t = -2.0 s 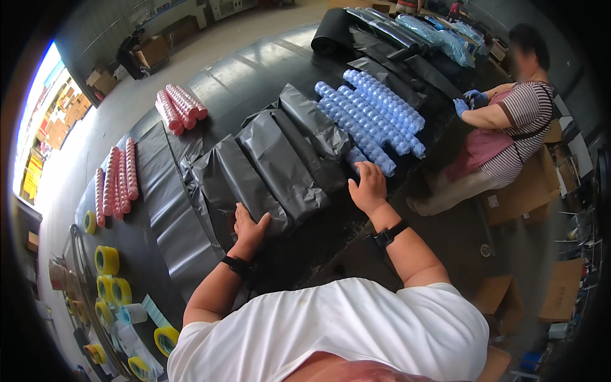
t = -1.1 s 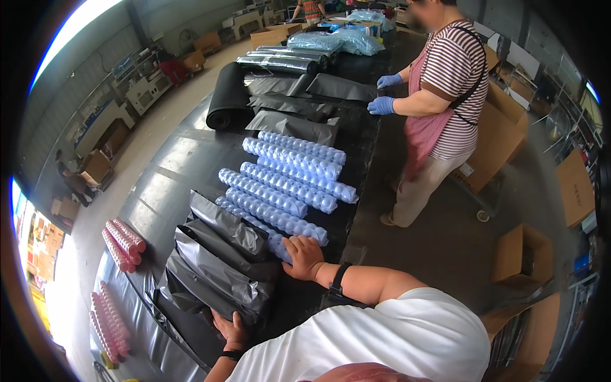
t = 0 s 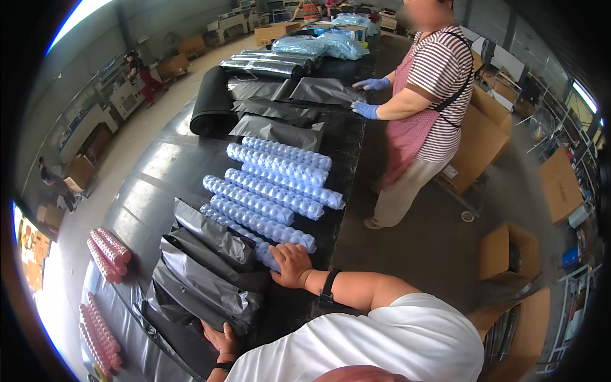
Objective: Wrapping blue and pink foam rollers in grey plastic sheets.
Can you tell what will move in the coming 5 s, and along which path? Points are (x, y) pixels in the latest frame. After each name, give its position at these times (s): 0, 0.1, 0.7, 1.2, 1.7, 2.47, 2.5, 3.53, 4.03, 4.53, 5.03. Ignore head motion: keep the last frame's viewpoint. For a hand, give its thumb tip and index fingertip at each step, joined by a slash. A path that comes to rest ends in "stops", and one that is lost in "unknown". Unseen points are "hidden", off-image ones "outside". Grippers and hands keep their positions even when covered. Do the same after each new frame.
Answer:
blue foam roller: (240, 232) (240, 232) (240, 232) (240, 232) (240, 232) (236, 240) (232, 242) (236, 315) (236, 333) (229, 329) (264, 263)
grey wrapped roller package: (191, 298) (191, 298) (191, 298) (191, 298) (191, 298) (191, 298) (191, 298) (194, 282) (202, 280) (200, 278) (195, 285)
right hand: (276, 272)/(273, 247) (276, 271)/(273, 246) (274, 272)/(272, 248) (275, 273)/(273, 249) (276, 272)/(274, 248) (283, 264)/(282, 239) (283, 262)/(282, 238) (305, 348)/(290, 319) (302, 346)/(284, 323) (298, 348)/(278, 318) (308, 303)/(303, 280)

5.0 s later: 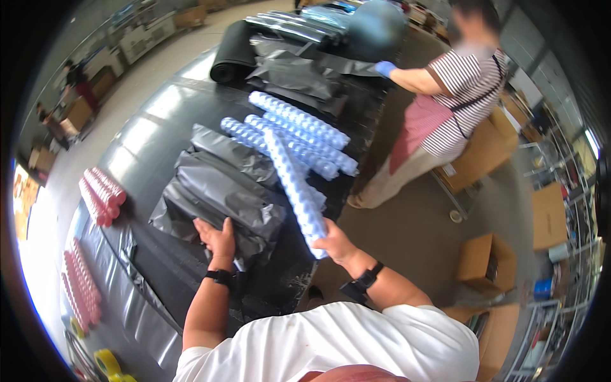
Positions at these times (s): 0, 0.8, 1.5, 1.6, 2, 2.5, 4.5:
blue foam roller: (296, 192) (279, 294) (260, 291) (257, 293) (242, 306) (267, 294) (263, 332)
grey plastic bag: (129, 296) (129, 296) (134, 312) (138, 314) (161, 334) (178, 316) (173, 319)
grey wrapped roller package: (202, 218) (200, 241) stops
left hand: (235, 218)/(202, 216) (169, 271)/(161, 252) (199, 331)/(177, 319) (199, 325)/(178, 315) (201, 283)/(182, 273) (239, 327)/(233, 317) (254, 327)/(233, 316)
right hand: (319, 245)/(316, 223) (337, 308)/(318, 287) (309, 312)/(307, 289) (305, 316)/(302, 293) (298, 319)/(295, 297) (318, 312)/(311, 290) (285, 329)/(283, 313)

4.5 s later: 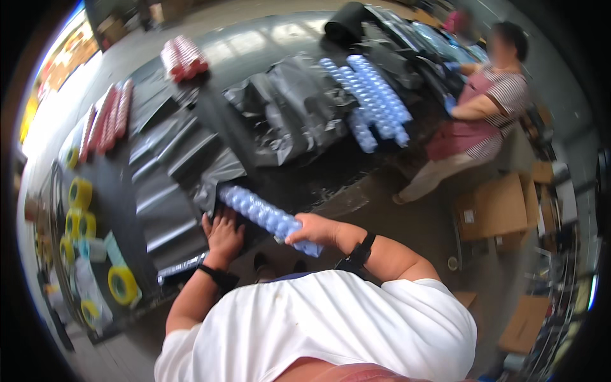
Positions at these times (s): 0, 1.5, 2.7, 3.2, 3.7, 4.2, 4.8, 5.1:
grey plastic bag: (196, 158) (213, 154) (225, 160) (240, 141) (233, 146) (237, 153) (217, 131) (224, 131)
left hand: (253, 220)/(243, 199) (263, 226)/(252, 214) (215, 140)/(211, 133) (226, 104)/(228, 108) (225, 121)/(220, 112) (210, 116)/(204, 108) (188, 99)/(187, 106) (192, 92)/(183, 103)
right hand: (287, 230)/(292, 219) (275, 219)/(275, 203) (280, 205)/(276, 191) (282, 201)/(273, 189) (287, 211)/(268, 193) (230, 128)/(225, 117) (216, 123)/(216, 108) (221, 125)/(224, 112)

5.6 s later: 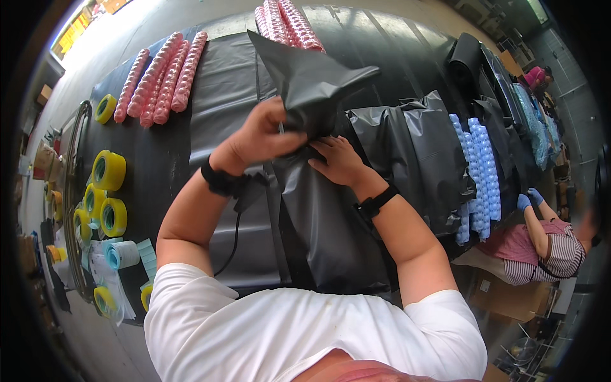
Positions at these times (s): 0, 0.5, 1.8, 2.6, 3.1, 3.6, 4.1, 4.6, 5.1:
grey plastic bag: (323, 181) (341, 238) (341, 238) (342, 258) (345, 264) (336, 244) (337, 251) (330, 234) (328, 232)
left hand: (303, 136)/(312, 120) (314, 253)/(333, 231) (327, 301)/(339, 285) (335, 309)/(338, 286) (326, 299)/(335, 281) (323, 304)/(334, 287) (318, 306)/(330, 293) (318, 283)/(308, 275) (318, 285)/(320, 267)
right hand: (312, 163)/(313, 143) (385, 202)/(363, 194) (374, 263)/(376, 249) (347, 326)/(346, 323) (371, 338)/(373, 334) (415, 294)/(414, 283) (379, 286)/(369, 287) (373, 257)/(374, 263) (371, 256)/(370, 247)

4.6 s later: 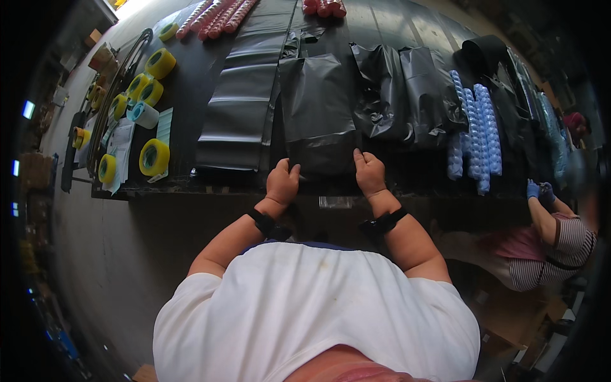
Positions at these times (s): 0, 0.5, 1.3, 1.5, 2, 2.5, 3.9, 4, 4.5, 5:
blue foam roller: (455, 153) (455, 153) (455, 153) (455, 153) (455, 153) (468, 146) (333, 128) (332, 125) (354, 125) (360, 126)
grey plastic bag: (318, 115) (315, 109) (341, 69) (343, 63) (387, 66) (395, 75) (374, 76) stops
grey plastic bag: (241, 95) (241, 95) (241, 95) (241, 95) (241, 95) (241, 95) (241, 95) (241, 95) (243, 92) (255, 85)
left hand: (299, 167)/(293, 161) (299, 172)/(305, 155) (343, 123)/(315, 94) (339, 102)/(320, 80) (374, 108)/(359, 82) (370, 106)/(355, 80) (211, 120)/(207, 105) (223, 136)/(218, 118) (250, 168)/(253, 141) (280, 149)/(281, 131)
right hand: (355, 151)/(358, 164) (354, 151)/(355, 143) (352, 137)/(366, 114) (386, 126)/(404, 113) (442, 156)/(460, 144) (460, 166)/(465, 161) (361, 175)/(378, 154) (367, 174)/(383, 152) (372, 170)/(386, 149) (372, 174)/(386, 156)

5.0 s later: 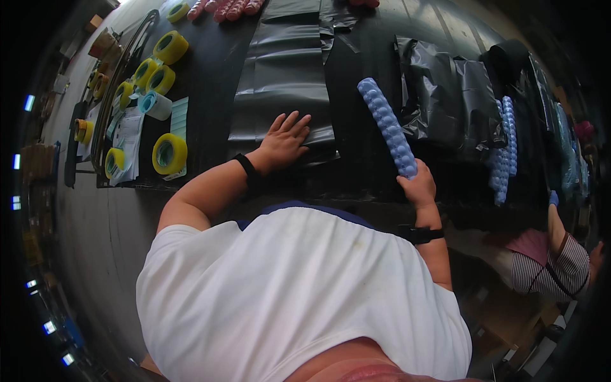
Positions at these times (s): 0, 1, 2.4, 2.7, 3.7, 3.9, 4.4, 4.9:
blue foam roller: (390, 129) (369, 166) (378, 176) (378, 173) hidden hidden hidden hidden
grey plastic bag: (284, 81) (305, 78) (328, 69) (328, 61) (352, 92) (375, 84) (352, 80) (347, 88)
left hand: (307, 149)/(307, 128) (322, 134)/(321, 132) (329, 144)/(321, 110) (332, 136)/(319, 103) (339, 174)/(360, 148) (349, 174)/(363, 148) (331, 168)/(348, 142) (323, 179)/(342, 151)
right hand: (399, 179)/(413, 161) (398, 218)/(406, 195) (391, 215)/(386, 204) (393, 211)/(385, 201) (384, 168)/(409, 146) (383, 161)/(398, 131) (386, 150)/(387, 125) (384, 164)/(389, 137)

